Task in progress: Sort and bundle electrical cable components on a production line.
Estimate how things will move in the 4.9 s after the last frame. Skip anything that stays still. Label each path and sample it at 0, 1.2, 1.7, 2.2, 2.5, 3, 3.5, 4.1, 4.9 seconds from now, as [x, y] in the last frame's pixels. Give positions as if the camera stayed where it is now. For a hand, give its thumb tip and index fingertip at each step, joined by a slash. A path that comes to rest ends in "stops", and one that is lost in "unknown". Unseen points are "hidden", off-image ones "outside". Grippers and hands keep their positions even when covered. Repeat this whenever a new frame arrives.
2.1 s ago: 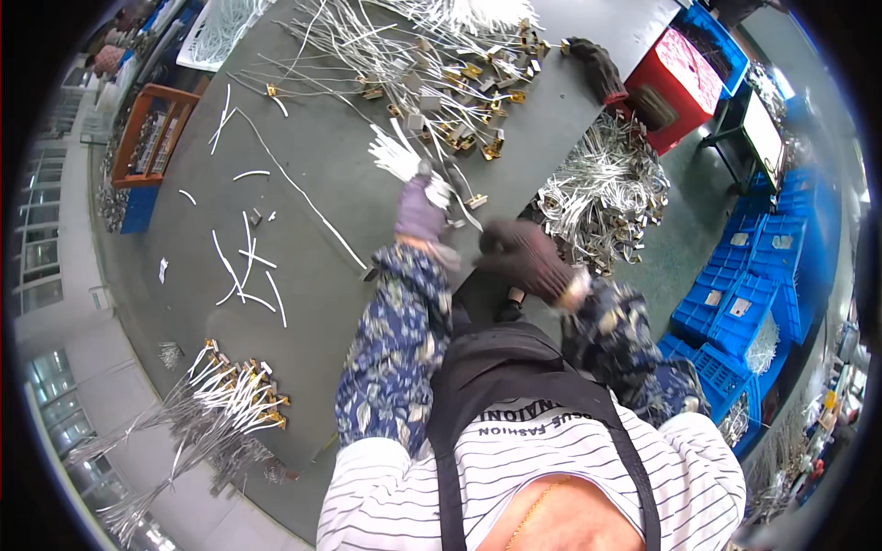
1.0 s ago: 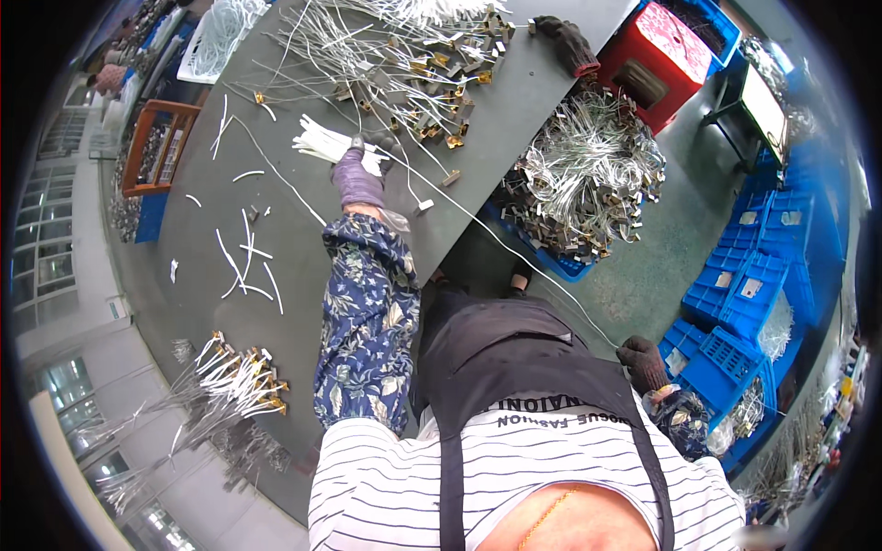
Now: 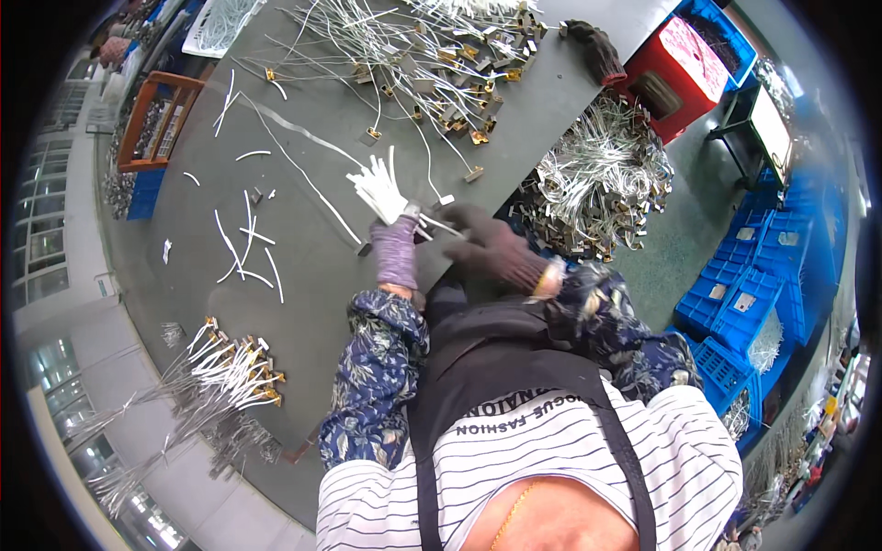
bundle of white sleeves: [380, 191] [298, 126] [313, 183] [333, 199] [391, 160] [252, 147] [294, 165] [442, 201] [307, 196]
white wire with connector: hidden [490, 218] [371, 210] [277, 161] [277, 161] [277, 161] [277, 161] [277, 161] hidden
white wire with connector: [418, 131] [418, 131] [418, 131] [405, 136] [472, 223] [448, 217] [445, 222] [424, 169] [280, 155]
left hand: [384, 199]/[384, 199] [337, 118]/[344, 118] [370, 192]/[372, 194] [374, 203]/[380, 209] [420, 167]/[430, 166] [286, 134]/[299, 126] [326, 159]/[341, 157] [461, 219]/[462, 214] [337, 212]/[342, 220]
right hand: [454, 254]/[456, 224] [612, 332]/[614, 339] [530, 280]/[529, 276] [451, 228]/[452, 212] [580, 323]/[583, 320] [597, 336]/[603, 336] [607, 339]/[613, 338] [571, 301]/[576, 302] [363, 165]/[369, 131]

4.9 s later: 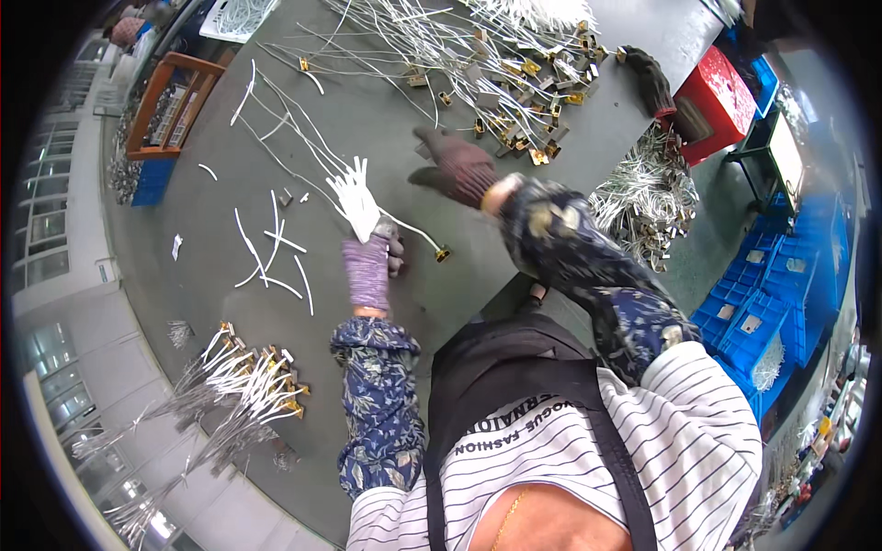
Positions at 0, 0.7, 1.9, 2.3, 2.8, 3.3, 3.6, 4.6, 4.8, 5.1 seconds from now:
bundle of white sleeves: [357, 201] [349, 142] [371, 200] [383, 184] [277, 168] [399, 200] [399, 194] [425, 150] [368, 135] [337, 140]
white wire with connector: hidden [484, 239] [344, 174] hidden hidden hidden hidden hidden hidden hidden
white wire with connector: hidden hidden hidden [407, 166] [474, 239] [461, 224] [384, 189] [355, 178] hidden hidden
left hand: [389, 222]/[392, 230] [386, 140]/[394, 139] [388, 222]/[388, 233] [417, 179]/[430, 180] [308, 150]/[323, 148] [435, 219]/[441, 210] [433, 216]/[428, 220] [457, 156]/[466, 159] [412, 136]/[421, 137] [382, 133]/[389, 134]
right hand: [422, 175]/[428, 138] [619, 360]/[621, 363] [445, 179]/[449, 143] [529, 271]/[521, 266] [619, 347]/[620, 347] [597, 327]/[597, 328] [494, 285]/[489, 235] [623, 360]/[627, 362] stops

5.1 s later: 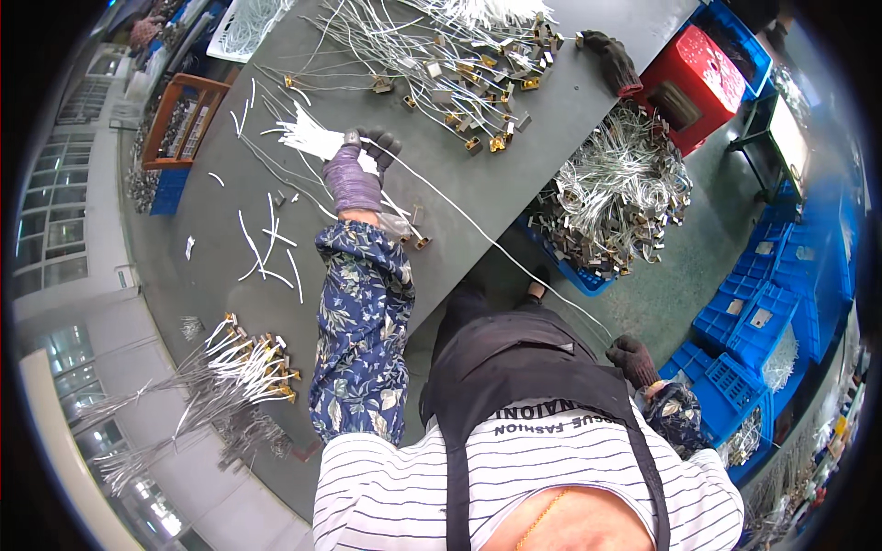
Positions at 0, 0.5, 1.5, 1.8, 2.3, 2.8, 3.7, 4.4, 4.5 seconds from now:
bundle of white sleeves: [314, 139] [320, 175] [305, 189] [355, 200] [389, 174] [329, 145] [327, 175] [367, 215] [366, 221]
white wire with connector: [475, 226] [432, 231] [400, 235] [349, 166] hidden hidden hidden hidden hidden
white wire with connector: hidden hidden hidden hidden [413, 146] [480, 235] [403, 208] [322, 132] [322, 132]
left hand: [352, 130]/[359, 132] [353, 169]/[364, 169] [344, 192]/[349, 194] [393, 203]/[396, 210] [414, 171]/[430, 173] [361, 141]/[375, 139] [365, 175]/[364, 175] [363, 235]/[346, 223] [362, 237]/[347, 225]
right hand: [611, 353]/[615, 356] [609, 339]/[614, 343] [576, 311]/[579, 316] [437, 258]/[442, 228] [476, 246]/[475, 237] [614, 355]/[616, 357] [557, 292]/[562, 286] [317, 108]/[335, 100] [293, 93]/[315, 92]

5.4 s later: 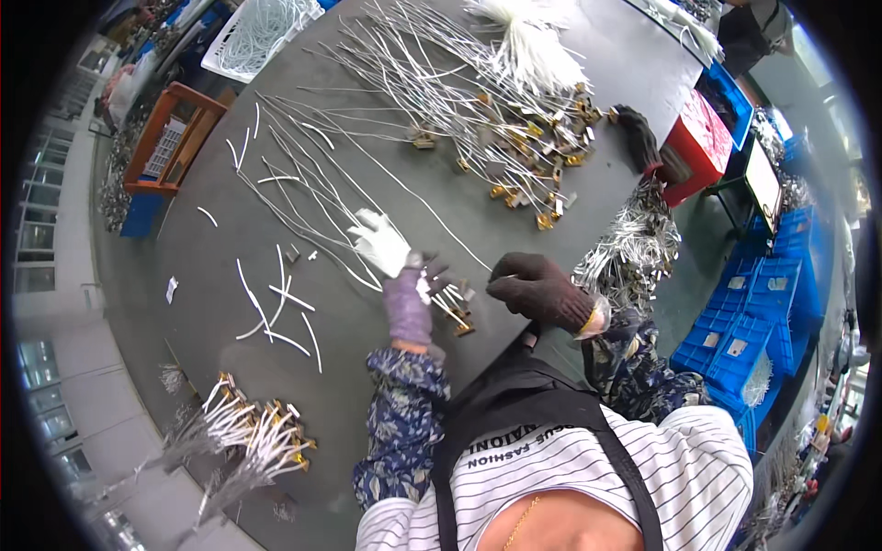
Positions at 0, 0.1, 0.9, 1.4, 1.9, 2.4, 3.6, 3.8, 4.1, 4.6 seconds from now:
bundle of white sleeves: [383, 245] [413, 245] [305, 208] [382, 236] [307, 236] [341, 256] [444, 180] [467, 178] [445, 164] [466, 162]
white wire with connector: [393, 176] [404, 181] [504, 284] [492, 283] [488, 291] [480, 300] hidden hidden hidden hidden
white wire with connector: hidden hidden hidden hidden hidden hidden [504, 206] [541, 232] [549, 266] [566, 270]
left hand: [412, 251]/[420, 253] [438, 252]/[449, 253] [341, 192]/[355, 187] [425, 237]/[436, 238] [347, 226]/[359, 219] [381, 242]/[395, 241] [473, 181]/[481, 183] [486, 178]/[496, 182] [469, 164]/[478, 166] [491, 163]/[497, 166]
right hand: [496, 288]/[500, 290] [500, 302]/[502, 296] [631, 373]/[630, 377] [626, 370]/[625, 375] [632, 376]/[632, 379] [620, 361]/[615, 361] [551, 271]/[545, 263] [607, 331]/[608, 337] [623, 423]/[632, 422] [629, 423]/[635, 425]

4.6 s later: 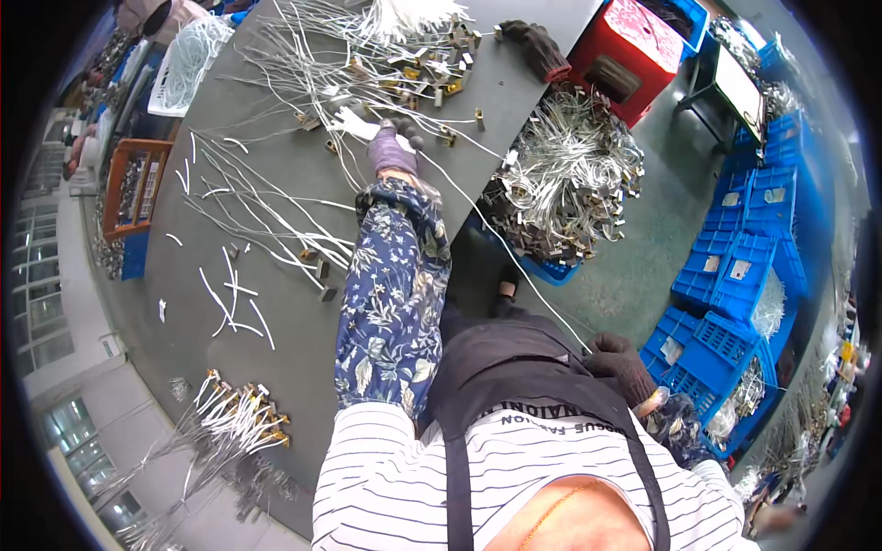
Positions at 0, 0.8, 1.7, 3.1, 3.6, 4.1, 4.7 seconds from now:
bundle of white sleeves: [358, 127] [284, 188] [339, 218] [309, 238] [301, 237] [348, 164] [278, 156]
white wire with connector: [469, 202] [436, 227] [409, 231] [359, 246] hidden hidden hidden
white wire with connector: hidden [378, 164] [378, 164] [378, 164] [370, 147] [463, 232] [443, 235]
left hand: [382, 120]/[391, 121] [309, 169]/[323, 161] [366, 217]/[363, 213] [359, 238]/[370, 237] [335, 239]/[344, 242] [372, 161]/[384, 161] [318, 150]/[330, 147]
right hand: [589, 368]/[598, 370] [593, 357]/[599, 352] [584, 347]/[589, 340] [514, 311]/[510, 297] [439, 200]/[439, 184] [590, 352]/[594, 351] [597, 347]/[600, 347]

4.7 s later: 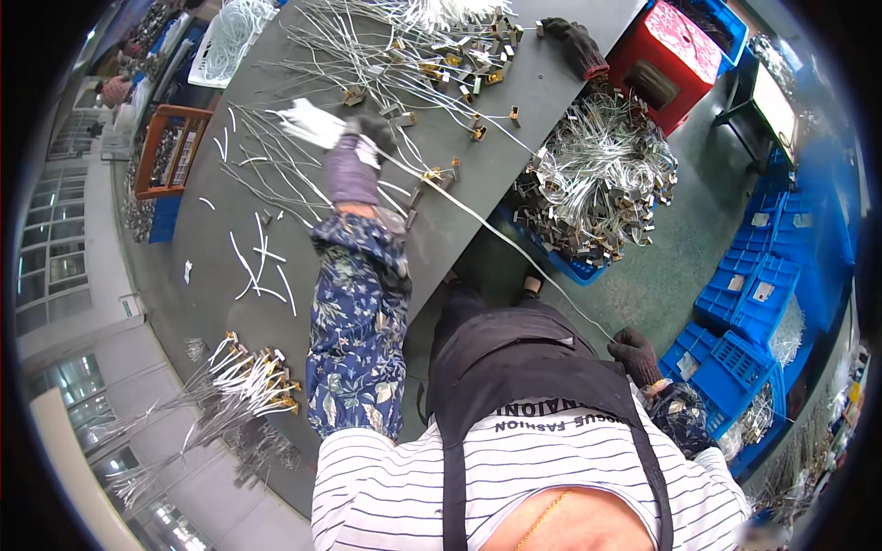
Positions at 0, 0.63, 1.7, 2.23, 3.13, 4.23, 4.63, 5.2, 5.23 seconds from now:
bundle of white sleeves: [317, 125] [372, 195] [395, 140] [316, 124] [331, 193] [399, 168] [392, 129] [401, 138] [428, 149]
white wire with connector: [471, 212] [344, 180] hidden hidden hidden hidden hidden hidden hidden
white wire with connector: hidden hidden [507, 225] [485, 213] [351, 175] hidden hidden hidden hidden
white wire with connector: hidden hidden hidden hidden [391, 116] [473, 219] [496, 224] [498, 230] [501, 220]
left hand: [357, 123]/[369, 121] [397, 207]/[398, 213] [425, 136]/[439, 140] [347, 113]/[358, 112] [356, 209]/[359, 218] [427, 166]/[439, 167] [418, 128]/[428, 130] [439, 150]/[447, 155] [456, 163]/[464, 167]
right hand: [612, 346]/[615, 346] [452, 250]/[453, 219] [616, 354]/[619, 355] [621, 346]/[623, 349] [450, 153]/[455, 131] [582, 342]/[582, 337] [617, 367]/[623, 378] [625, 348]/[630, 361] [622, 344]/[627, 356]

